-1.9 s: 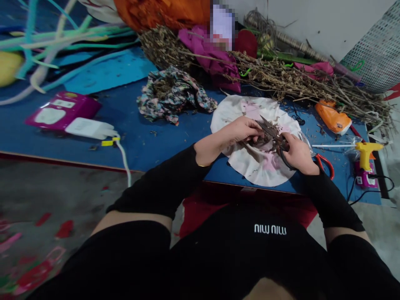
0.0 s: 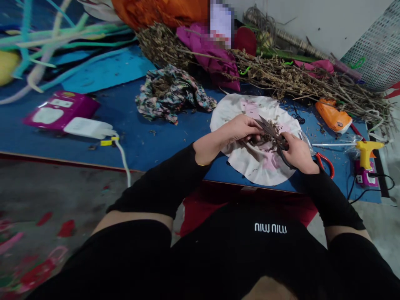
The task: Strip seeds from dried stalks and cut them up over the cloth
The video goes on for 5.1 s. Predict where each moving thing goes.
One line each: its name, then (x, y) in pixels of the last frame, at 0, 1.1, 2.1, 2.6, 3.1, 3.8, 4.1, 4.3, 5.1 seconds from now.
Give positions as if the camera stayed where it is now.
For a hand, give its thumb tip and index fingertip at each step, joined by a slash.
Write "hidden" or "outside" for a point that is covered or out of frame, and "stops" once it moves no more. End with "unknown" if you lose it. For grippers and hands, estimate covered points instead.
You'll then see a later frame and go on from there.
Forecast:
left hand: (264, 133)/(264, 136) (263, 132)/(263, 134) (265, 132)/(264, 134) (264, 132)/(264, 133) (253, 114)/(252, 117) (241, 110)/(241, 104) (241, 111)/(239, 103) (242, 111)/(239, 103) (254, 119)/(259, 119)
right hand: (281, 148)/(279, 137) (281, 148)/(279, 137) (279, 148)/(278, 135) (280, 146)/(279, 134) (282, 141)/(285, 127) stops

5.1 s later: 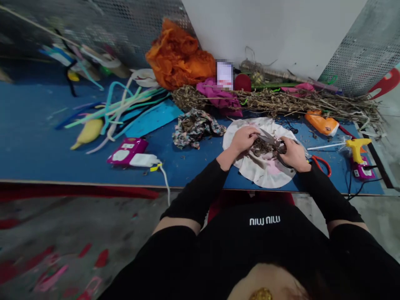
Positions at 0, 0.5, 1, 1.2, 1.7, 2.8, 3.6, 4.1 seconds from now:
black-handled metal scissors: (276, 144) (273, 151) (272, 156) stops
long dried seed stalk: hidden hidden hidden hidden (274, 107) (264, 117) (253, 117) (244, 117)
left hand: (255, 135)/(260, 134) (244, 126)/(247, 125) unknown
right hand: (277, 152)/(279, 139) (274, 158)/(273, 144) (302, 137)/(298, 131) (333, 117)/(330, 119) (333, 116)/(330, 116) (345, 120)/(340, 121) (350, 118)/(345, 119) (325, 122)/(321, 123)

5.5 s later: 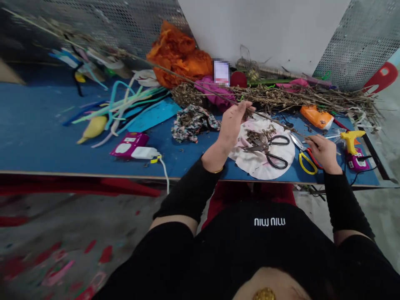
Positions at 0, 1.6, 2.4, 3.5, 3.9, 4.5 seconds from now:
long dried seed stalk: (209, 88) (221, 99) (225, 98) (233, 98) (223, 108) (221, 109)
right hand: (307, 140)/(304, 141) (301, 148)/(300, 143) (295, 148)/(294, 144) (290, 153)/(286, 158) (324, 128)/(326, 131) (317, 129)/(315, 129)

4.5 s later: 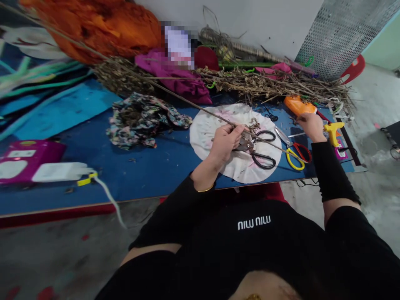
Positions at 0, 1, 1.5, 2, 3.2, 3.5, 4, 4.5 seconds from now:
long dried seed stalk: (188, 102) (189, 105) (172, 107) (212, 88) (230, 106) (229, 109) (234, 95) (231, 107)
left hand: (246, 126)/(244, 133) (244, 122)/(243, 128) (240, 121)/(241, 128) (225, 115)/(232, 123) unknown
right hand: (301, 122)/(300, 122) (282, 122)/(277, 122) (250, 141)/(246, 132) (290, 139)/(289, 137) (320, 166)/(318, 163) (321, 166)/(320, 162) (320, 167)/(319, 164) (321, 168)/(320, 166)

